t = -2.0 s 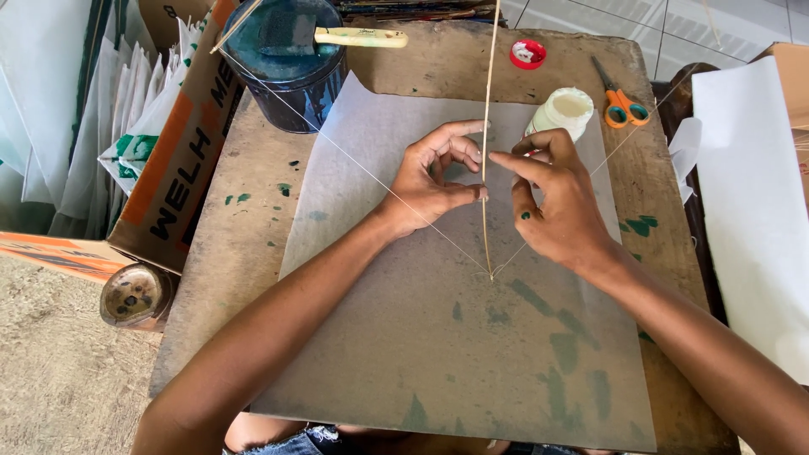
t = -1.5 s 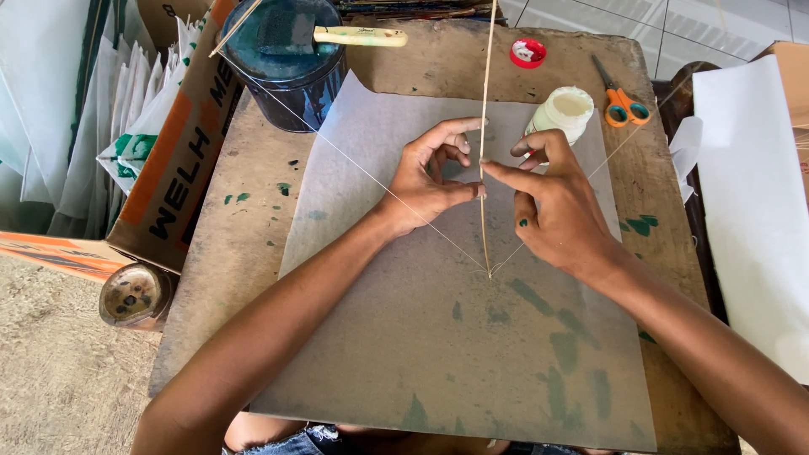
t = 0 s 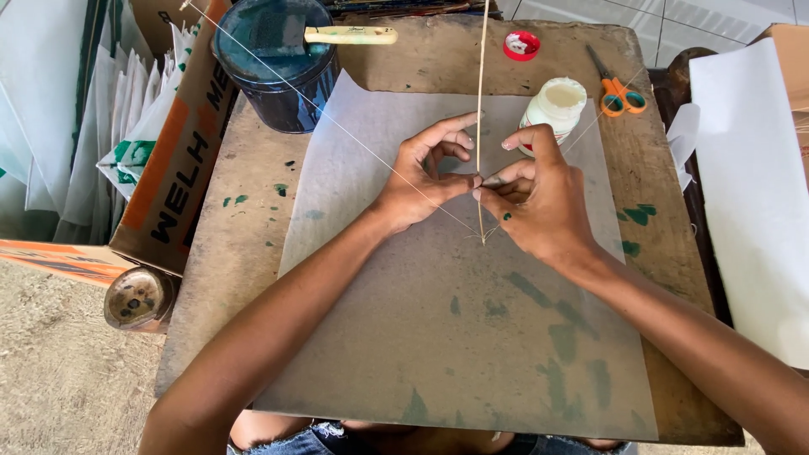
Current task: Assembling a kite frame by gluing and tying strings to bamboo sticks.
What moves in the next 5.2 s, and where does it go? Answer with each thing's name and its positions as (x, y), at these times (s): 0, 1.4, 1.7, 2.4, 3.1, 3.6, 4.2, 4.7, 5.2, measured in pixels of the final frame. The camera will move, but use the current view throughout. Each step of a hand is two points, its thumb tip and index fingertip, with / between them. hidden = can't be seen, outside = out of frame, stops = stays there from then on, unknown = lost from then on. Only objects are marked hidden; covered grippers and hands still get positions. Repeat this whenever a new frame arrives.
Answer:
left hand: (480, 179)/(471, 113) (484, 188)/(484, 121) (483, 189)/(484, 121) (483, 183)/(478, 117) (483, 181)/(477, 115) (482, 179)/(475, 113) (482, 181)/(475, 114) (477, 183)/(476, 117) (466, 145)/(472, 120)
right hand: (483, 193)/(506, 148) (523, 132)/(550, 133) (518, 134)/(552, 131) (505, 182)/(487, 154) (510, 177)/(490, 151) (519, 179)/(481, 157) (519, 167)/(478, 138) (516, 177)/(472, 151) (507, 192)/(461, 166)

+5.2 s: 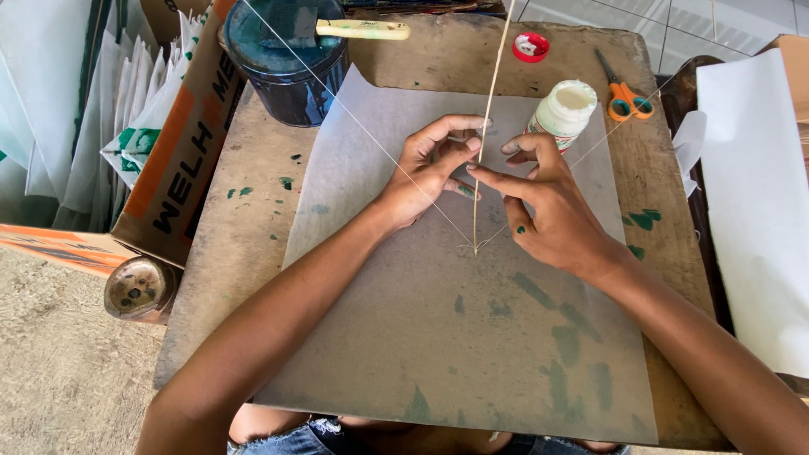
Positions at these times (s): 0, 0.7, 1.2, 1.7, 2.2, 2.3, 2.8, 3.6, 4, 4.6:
right hand: (516, 194)/(472, 166) (512, 198)/(473, 179) (523, 191)/(482, 163) (521, 185)/(485, 155) (509, 184)/(484, 147) (493, 186)/(485, 148) (488, 191)/(487, 145) (489, 193)/(489, 149) (489, 189)/(490, 169) (499, 207)/(481, 194)

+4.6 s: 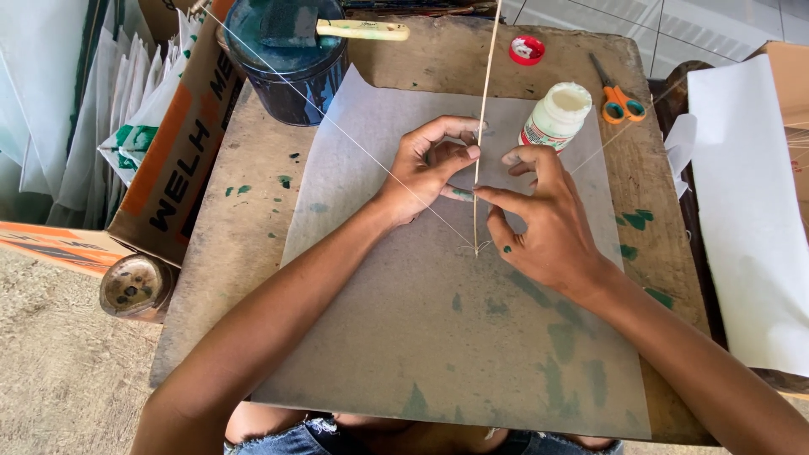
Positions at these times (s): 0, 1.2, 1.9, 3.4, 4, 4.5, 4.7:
bamboo kite frame with string: (488, 71) (486, 74) (486, 73) (505, 59) stops
right hand: (498, 205)/(481, 193) (504, 213)/(475, 202) (501, 223)/(479, 213) (532, 139)/(562, 137) (531, 142)/(563, 136) (543, 145)/(556, 102) (550, 142)/(558, 98)

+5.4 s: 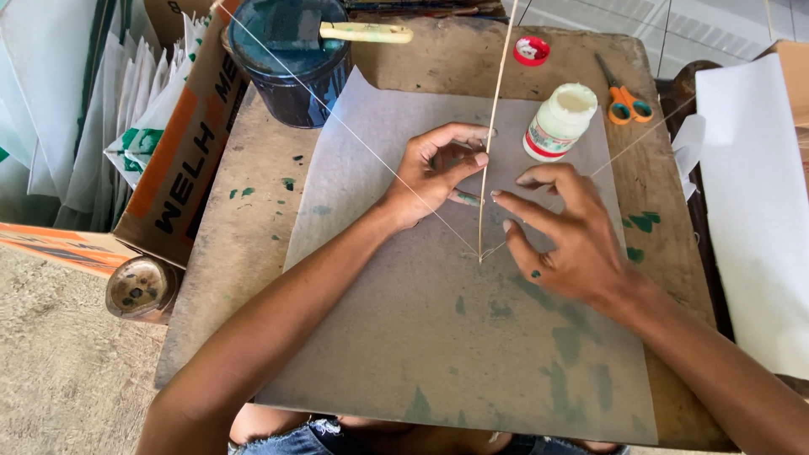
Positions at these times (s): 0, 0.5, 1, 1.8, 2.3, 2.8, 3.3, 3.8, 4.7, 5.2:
right hand: (513, 217)/(495, 198) (494, 248)/(483, 217) (484, 261)/(478, 215) (499, 257)/(480, 223) (497, 249)/(479, 210) (497, 269)/(476, 237) (488, 258)/(475, 202) (492, 272)/(469, 230) (493, 263)/(476, 228) (500, 253)/(487, 234)

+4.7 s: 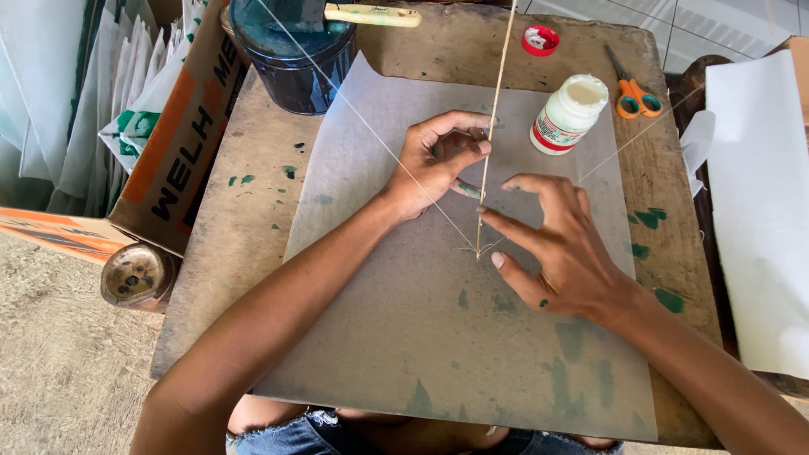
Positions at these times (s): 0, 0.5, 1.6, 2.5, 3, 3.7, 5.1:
bamboo kite frame with string: (501, 70) (501, 70) (498, 71) (513, 61) (518, 58) (516, 59) (506, 75)
left hand: (490, 145)/(492, 116) (489, 144)/(491, 116) (486, 144)/(488, 117) (494, 150)/(501, 130) stops
right hand: (500, 255)/(482, 218) (507, 245)/(494, 225) (491, 272)/(471, 236) (562, 135)/(588, 83) (540, 143)/(563, 121) (553, 136)/(575, 95) (516, 248)/(492, 233)

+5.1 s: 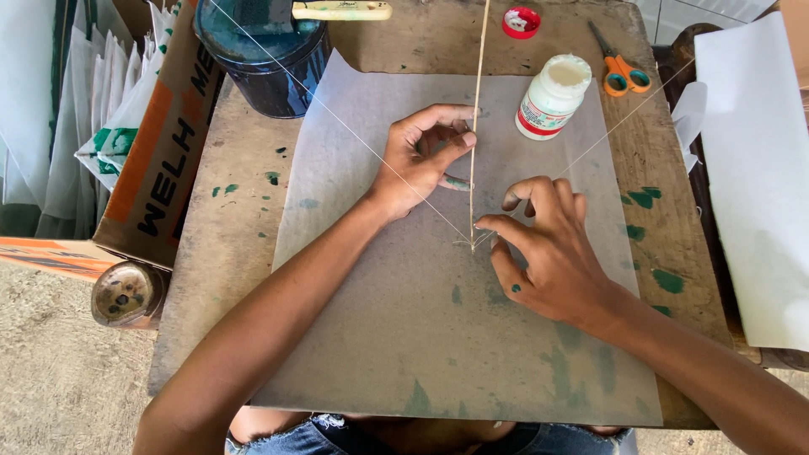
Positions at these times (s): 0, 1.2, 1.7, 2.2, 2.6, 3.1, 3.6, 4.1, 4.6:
right hand: (505, 239)/(479, 225) (501, 245)/(474, 225) (496, 258)/(467, 252) (497, 258)/(471, 251) (501, 256)/(471, 254) (505, 244)/(469, 217) (501, 257)/(470, 244) (504, 251)/(471, 238) (504, 249)/(472, 241)

